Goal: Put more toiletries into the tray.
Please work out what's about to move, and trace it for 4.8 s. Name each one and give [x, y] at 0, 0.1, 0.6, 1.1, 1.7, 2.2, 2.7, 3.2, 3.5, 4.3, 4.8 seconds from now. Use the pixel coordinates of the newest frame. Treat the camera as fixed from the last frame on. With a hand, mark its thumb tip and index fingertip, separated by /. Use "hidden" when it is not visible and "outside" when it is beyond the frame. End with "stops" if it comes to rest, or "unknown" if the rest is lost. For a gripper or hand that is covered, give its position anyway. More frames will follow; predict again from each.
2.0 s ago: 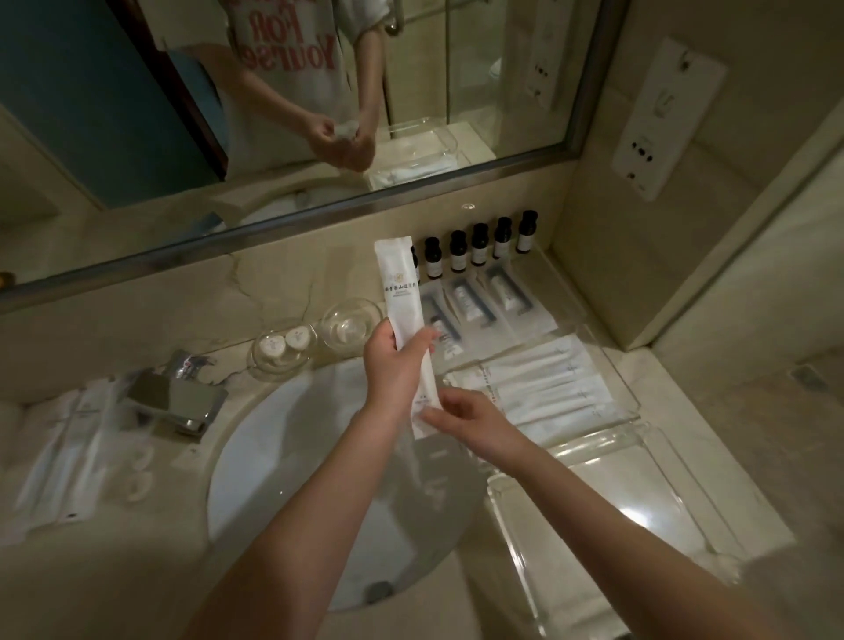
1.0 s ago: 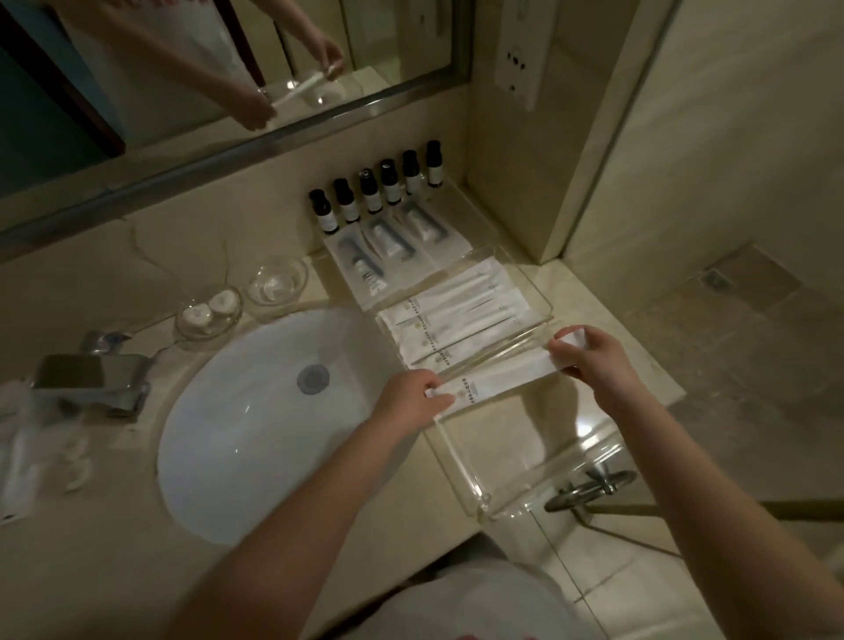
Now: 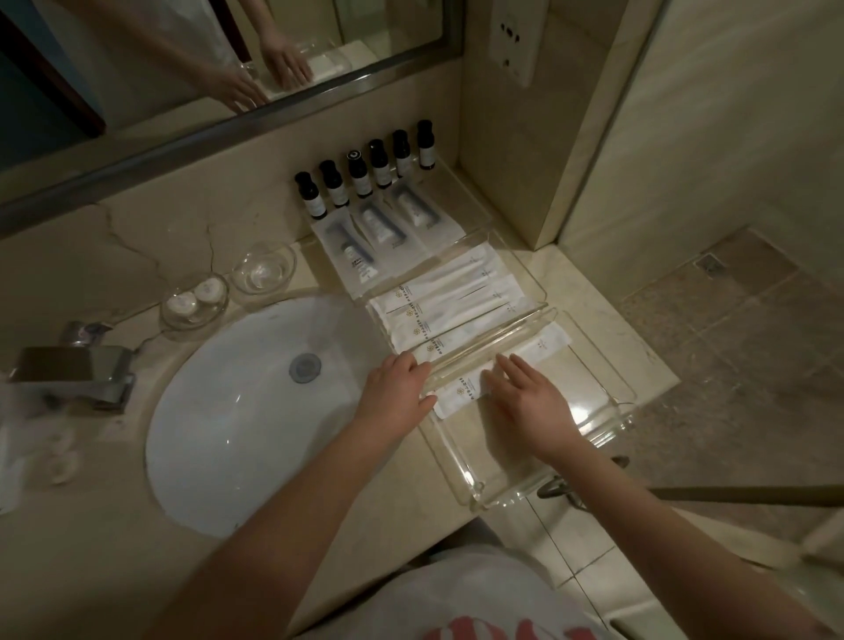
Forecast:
small round wrapped soap: [59, 437] [59, 437] [59, 437] [59, 437] [59, 437] outside [51, 448] [221, 350] [269, 291] [277, 258] [276, 259]
small round wrapped soap: [62, 466] [62, 466] [62, 466] [62, 466] [62, 466] [51, 464] [44, 475] [143, 383] [188, 333] [255, 269] [255, 267]
left hand: [436, 391]/[429, 361] [434, 389]/[427, 362] [302, 405]/[294, 376] [95, 519]/[77, 490] [14, 512]/[2, 491] [47, 487]/[40, 459] [52, 474]/[51, 488] [142, 389]/[147, 379] [216, 335]/[200, 328] [260, 276]/[244, 263] [260, 277]/[250, 265]
right hand: [502, 407]/[492, 382] [503, 405]/[491, 380] [363, 395]/[356, 358] [161, 465]/[164, 442] [52, 446]/[31, 439] outside [50, 446]/[33, 447] [222, 384]/[203, 350] [260, 308]/[263, 280] [273, 277]/[278, 254] [280, 270]/[279, 249]

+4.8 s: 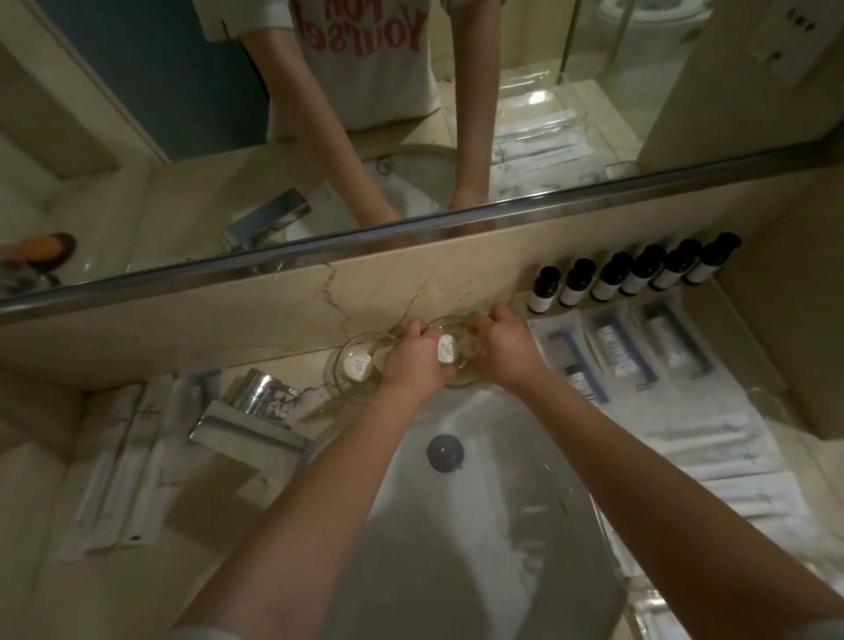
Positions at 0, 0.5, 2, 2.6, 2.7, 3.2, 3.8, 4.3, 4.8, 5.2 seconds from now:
long white toiletry packet: [100, 468] [100, 468] [100, 468] [100, 468] [100, 468] [110, 450] [51, 503] [173, 557] [435, 513] [577, 448]
razor kit in translucent pouch: [194, 420] [194, 420] [194, 420] [194, 420] [194, 420] [211, 405] [135, 461] [279, 552] [565, 529] [746, 470]
left hand: [450, 364]/[438, 342] [445, 367]/[442, 339] [152, 590]/[143, 543] [71, 521]/[63, 506] [80, 505]/[70, 493] [88, 496]/[80, 487] [38, 531]/[46, 538] [182, 588]/outside [436, 545]/[409, 593] [579, 479]/[565, 506]
right hand: [472, 360]/[474, 330] [471, 359]/[470, 328] [241, 569]/[240, 513] [154, 480]/[178, 431] [146, 460]/[182, 403] [180, 393]/[222, 402] [116, 496]/[134, 464] [266, 570]/[274, 556] [561, 553]/[564, 551] [739, 487]/[744, 481]

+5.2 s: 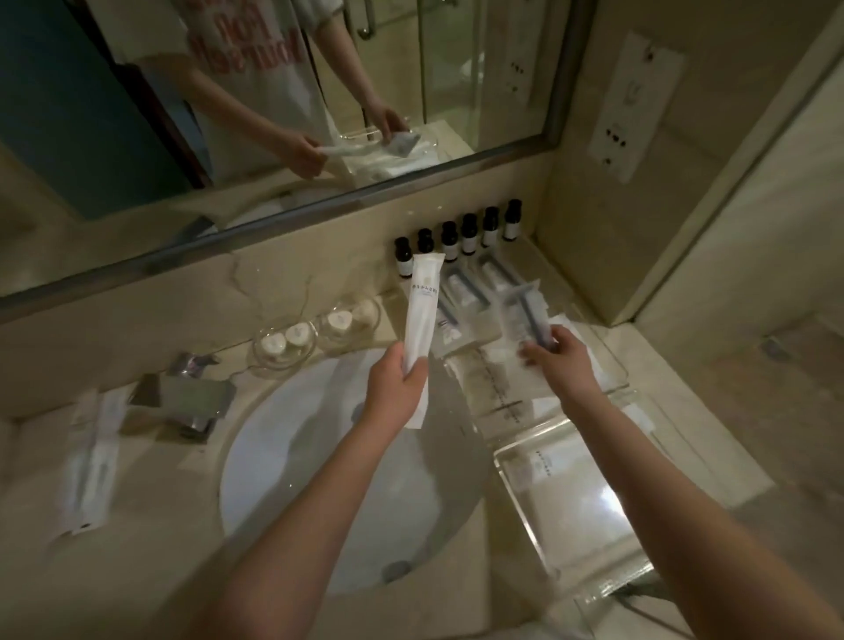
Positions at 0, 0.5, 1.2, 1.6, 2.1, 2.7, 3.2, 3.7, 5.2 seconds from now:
long white toiletry packet: [419, 340] [442, 292] [446, 298] [471, 304] [471, 354] [596, 447] [597, 460] [596, 462] hidden
razor kit in translucent pouch: [527, 333] [549, 269] [536, 271] stops
left hand: [421, 358]/[410, 372] [445, 305]/[439, 310] [449, 307]/[441, 322] [481, 316]/[479, 323] [462, 317]/[459, 314] [540, 463]/[533, 460] [556, 483]/[546, 463] [551, 488]/[548, 472] [63, 525]/[50, 514]
right hand: [525, 344]/[528, 340] [545, 274]/[556, 266] [543, 275]/[561, 264] [499, 355]/[492, 371] [523, 412]/[529, 426] [645, 423]/[659, 419] [637, 453]/[658, 440] [625, 486]/[625, 477] [140, 490]/[143, 468]

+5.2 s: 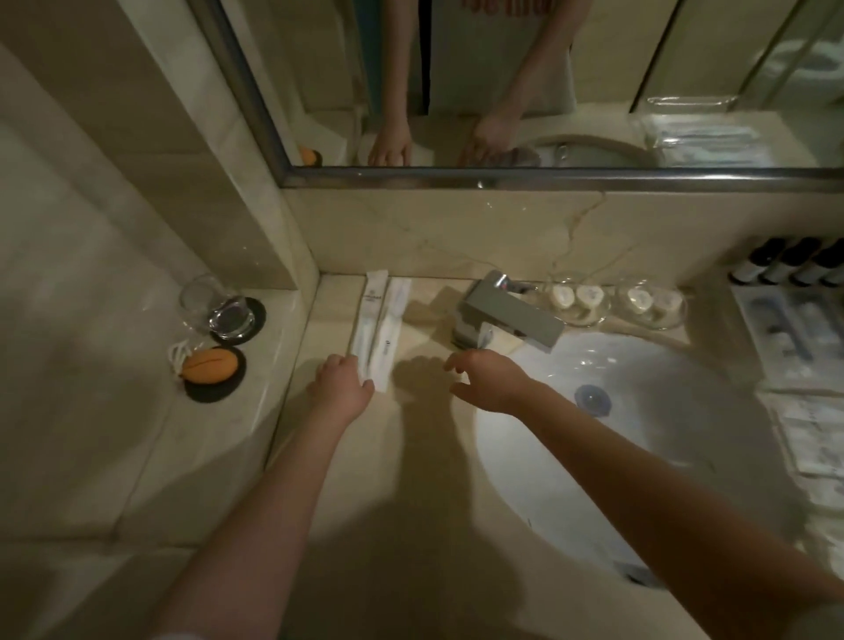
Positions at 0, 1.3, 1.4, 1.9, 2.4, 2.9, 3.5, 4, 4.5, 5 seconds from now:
long white toiletry packet: [389, 334] [410, 297] [428, 296] [572, 395] [782, 470] outside outside outside outside outside
long white toiletry packet: [367, 325] [366, 327] [369, 329] [468, 335] [660, 426] [835, 492] outside outside outside outside
left hand: [370, 380]/[354, 364] [366, 348]/[359, 350] [369, 350]/[367, 354] [462, 383]/[462, 378] [660, 477]/[648, 471] [819, 526]/[792, 517] outside outside outside outside
right hand: [452, 383]/[446, 364] [404, 293]/[402, 292] [421, 288]/[414, 282] [570, 336]/[542, 347] [819, 411]/[777, 430] outside outside outside outside outside

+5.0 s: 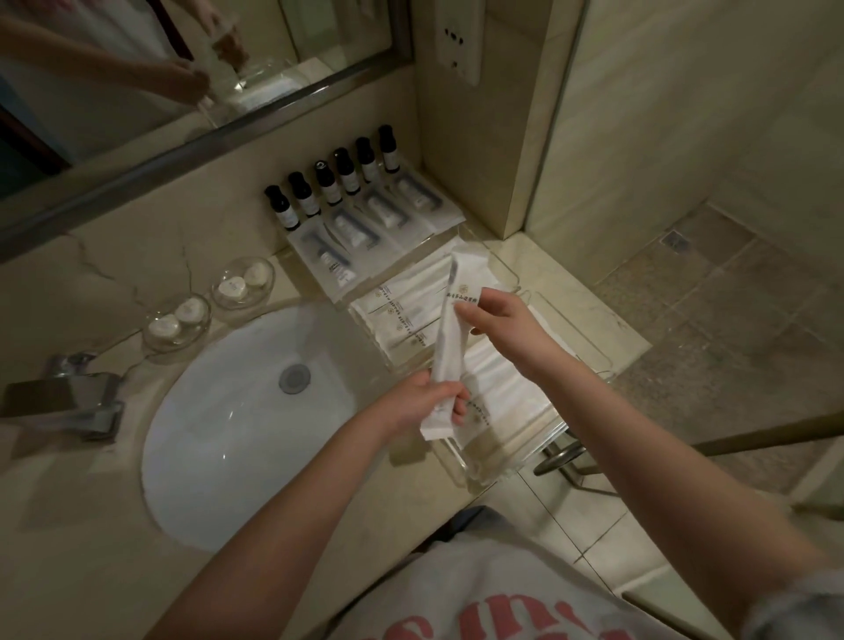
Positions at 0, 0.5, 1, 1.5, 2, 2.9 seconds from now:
long white toiletry packet: [452, 346] [473, 373] [517, 387] [511, 405] stops
left hand: [465, 389]/[469, 397] [429, 321]/[414, 330] [464, 404]/[457, 409] [477, 435]/[462, 436] [477, 431]/[479, 382] [474, 426]/[482, 384]
right hand: [456, 304]/[454, 317] [446, 351]/[469, 360] [513, 375]/[549, 373] [538, 413]/[544, 392] [546, 393]/[544, 369] [535, 398]/[542, 365]

